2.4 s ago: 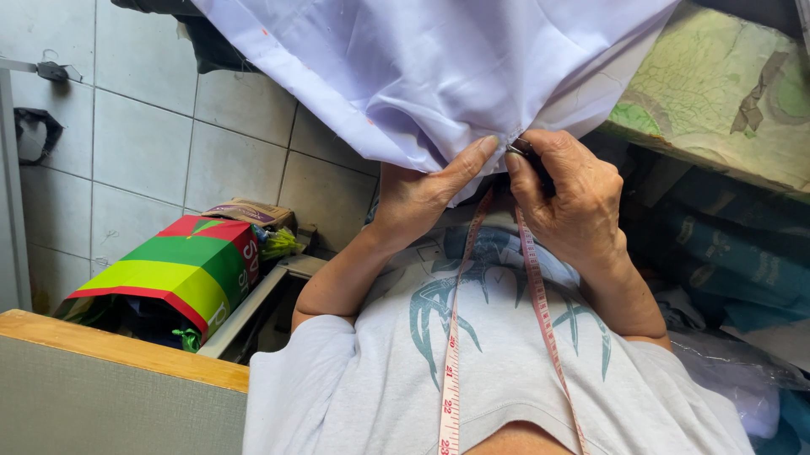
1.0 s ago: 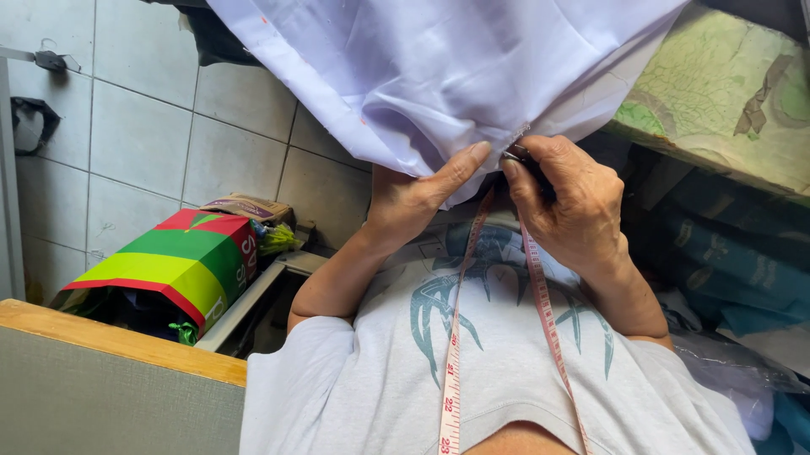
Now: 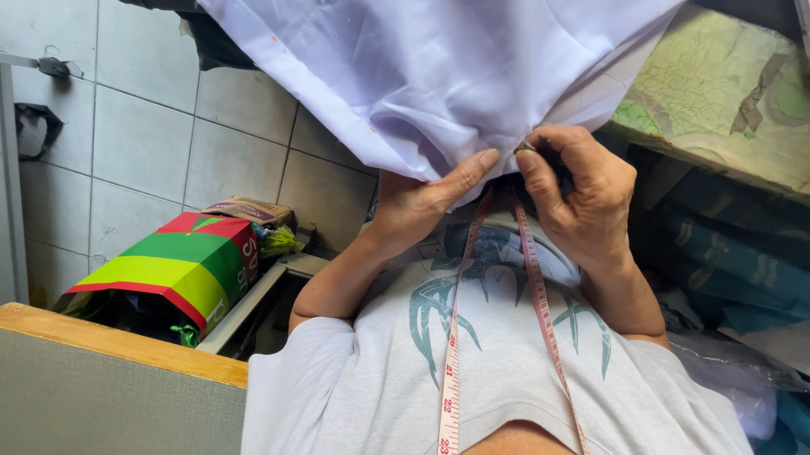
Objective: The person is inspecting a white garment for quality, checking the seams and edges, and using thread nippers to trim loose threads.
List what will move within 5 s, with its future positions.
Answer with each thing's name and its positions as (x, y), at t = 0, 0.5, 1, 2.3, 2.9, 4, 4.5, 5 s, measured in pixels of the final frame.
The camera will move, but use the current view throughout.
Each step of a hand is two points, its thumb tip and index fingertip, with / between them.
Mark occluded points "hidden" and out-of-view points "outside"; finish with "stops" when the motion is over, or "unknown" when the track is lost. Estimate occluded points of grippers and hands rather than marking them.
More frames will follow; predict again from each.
black thread nippers: (547, 159) (536, 163) (536, 162) (527, 166) (533, 165) (537, 186) (554, 190) (568, 176)
left hand: (507, 157)/(487, 138) (513, 148)/(498, 136) (518, 140)/(501, 123) (501, 158)/(476, 145) (504, 151)/(485, 137) (491, 168)/(499, 138) (458, 184)/(474, 149) (468, 167)/(477, 139)
right hand: (526, 149)/(527, 142) (513, 157)/(516, 148) (514, 154)/(516, 145) (505, 161)/(507, 153) (510, 159)/(512, 151) (511, 189)/(518, 186) (483, 201)/(539, 156) (526, 152)/(538, 158)

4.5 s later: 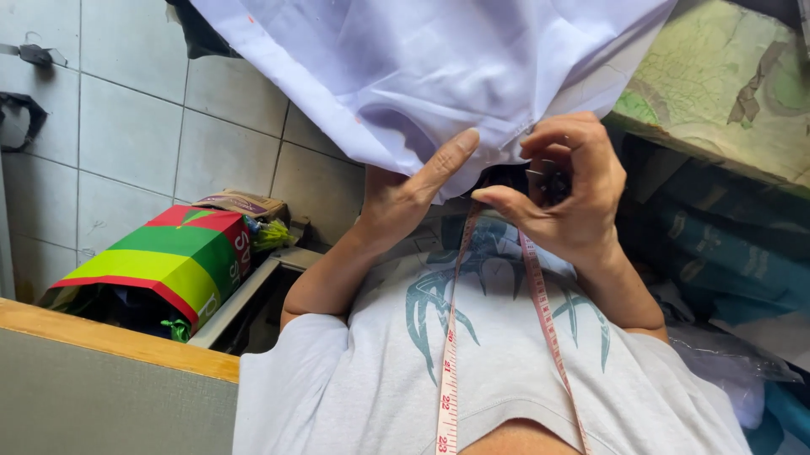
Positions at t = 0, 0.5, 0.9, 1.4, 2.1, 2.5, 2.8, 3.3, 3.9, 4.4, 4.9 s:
white garment: (445, 68) (446, 66) (447, 64) (446, 51) (452, 49) (449, 51) (451, 37) outside (453, 28) (432, 47) (430, 53)
black thread nippers: (549, 179) (563, 165) (556, 164) (529, 172) (498, 190) (537, 166) (549, 166) (538, 141) (525, 111) hidden hidden
left hand: (452, 175)/(468, 138) (462, 156)/(471, 128) (420, 140)/(476, 133) (508, 146)/(490, 129) (492, 136)/(476, 122) (486, 143)/(465, 124) (501, 153)/(485, 141) (480, 152)/(456, 125) (462, 127)/(441, 111) (446, 138)/(420, 103) (414, 120)/(401, 92)
right hand: (477, 190)/(534, 144) (521, 140)/(533, 146) (506, 145)/(525, 155) (509, 134)/(527, 138) (507, 154)/(496, 142) (530, 143)/(521, 140) (515, 145)/(517, 139) (528, 130)/(521, 119) (478, 119)/(502, 102) (530, 4)/outside outside

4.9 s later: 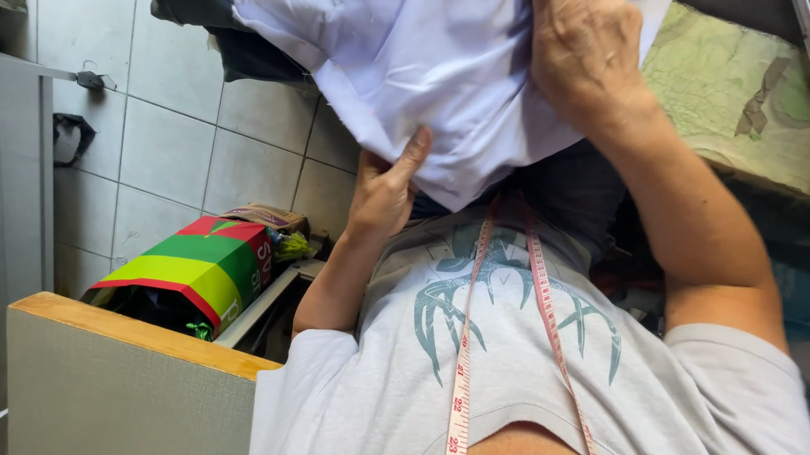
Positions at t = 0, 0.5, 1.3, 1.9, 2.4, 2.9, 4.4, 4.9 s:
white garment: (440, 76) (452, 75) (459, 77) stops
left hand: (425, 135)/(415, 111) (473, 144)/(461, 136) (496, 130)/(489, 108) (496, 123)/(488, 105) (499, 127)/(490, 109) (505, 128)/(486, 107) (500, 139)/(477, 127) (501, 131)/(481, 120)

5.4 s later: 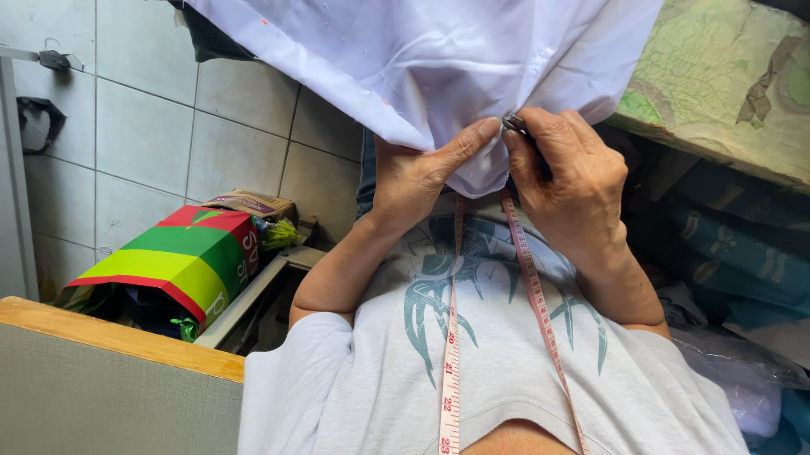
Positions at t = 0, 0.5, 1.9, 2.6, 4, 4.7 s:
black thread nippers: (526, 135) (528, 138) (535, 148) (562, 155) (524, 147) (523, 150)
right hand: (510, 130)/(510, 119) (507, 130)/(508, 120) (518, 143)/(513, 140) (519, 149)/(533, 137) (510, 141)/(508, 138) (510, 144)/(508, 143)

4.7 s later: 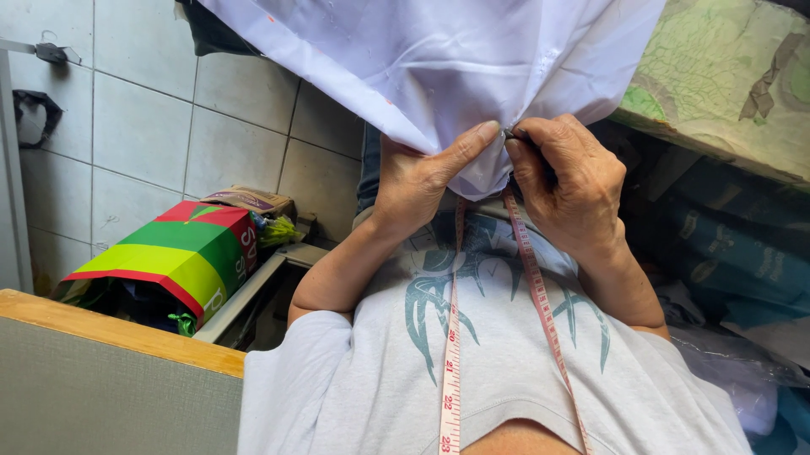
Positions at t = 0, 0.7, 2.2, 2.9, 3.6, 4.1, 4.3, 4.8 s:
black thread nippers: (526, 144) (543, 138) (535, 158) (535, 155) (535, 158) (531, 154) (528, 154) (550, 170)
left hand: (503, 123)/(483, 123) (533, 134)/(497, 124) (505, 131)/(482, 127) (515, 135)/(486, 132) (511, 135)/(484, 134) (509, 129)/(478, 125) (514, 126)/(486, 123) (505, 152)/(481, 140)
right hand: (513, 138)/(511, 137) (530, 146)/(528, 149) (513, 152)/(516, 138) (513, 151)/(517, 141) (513, 150)/(514, 140) (517, 150)/(516, 139) (510, 147)/(512, 139) (522, 160)/(528, 149)

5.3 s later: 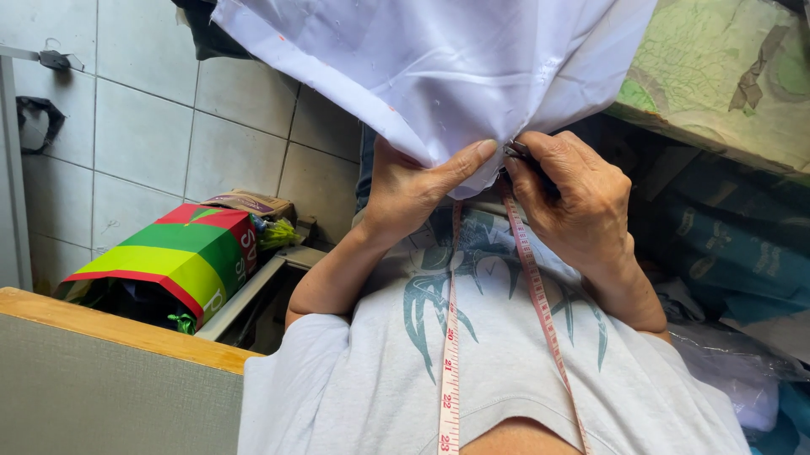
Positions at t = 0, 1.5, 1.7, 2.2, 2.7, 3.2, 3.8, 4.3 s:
black thread nippers: (528, 161) (518, 158) (521, 160) (522, 180) (515, 171) (517, 168) (532, 154) (543, 187)
left hand: (491, 140)/(470, 132) (487, 135)/(466, 129) (490, 138)/(469, 130) (474, 152)/(452, 129) (474, 152)/(452, 124) (484, 153)/(459, 129) (498, 157)/(480, 132) (481, 171)/(477, 147)
right hand: (513, 156)/(511, 147) (504, 155)/(503, 147) (503, 156)/(506, 149) (499, 174)/(500, 165) (499, 166)/(495, 161) (503, 164)/(498, 158) (528, 157)/(523, 160) (512, 175)/(519, 164)

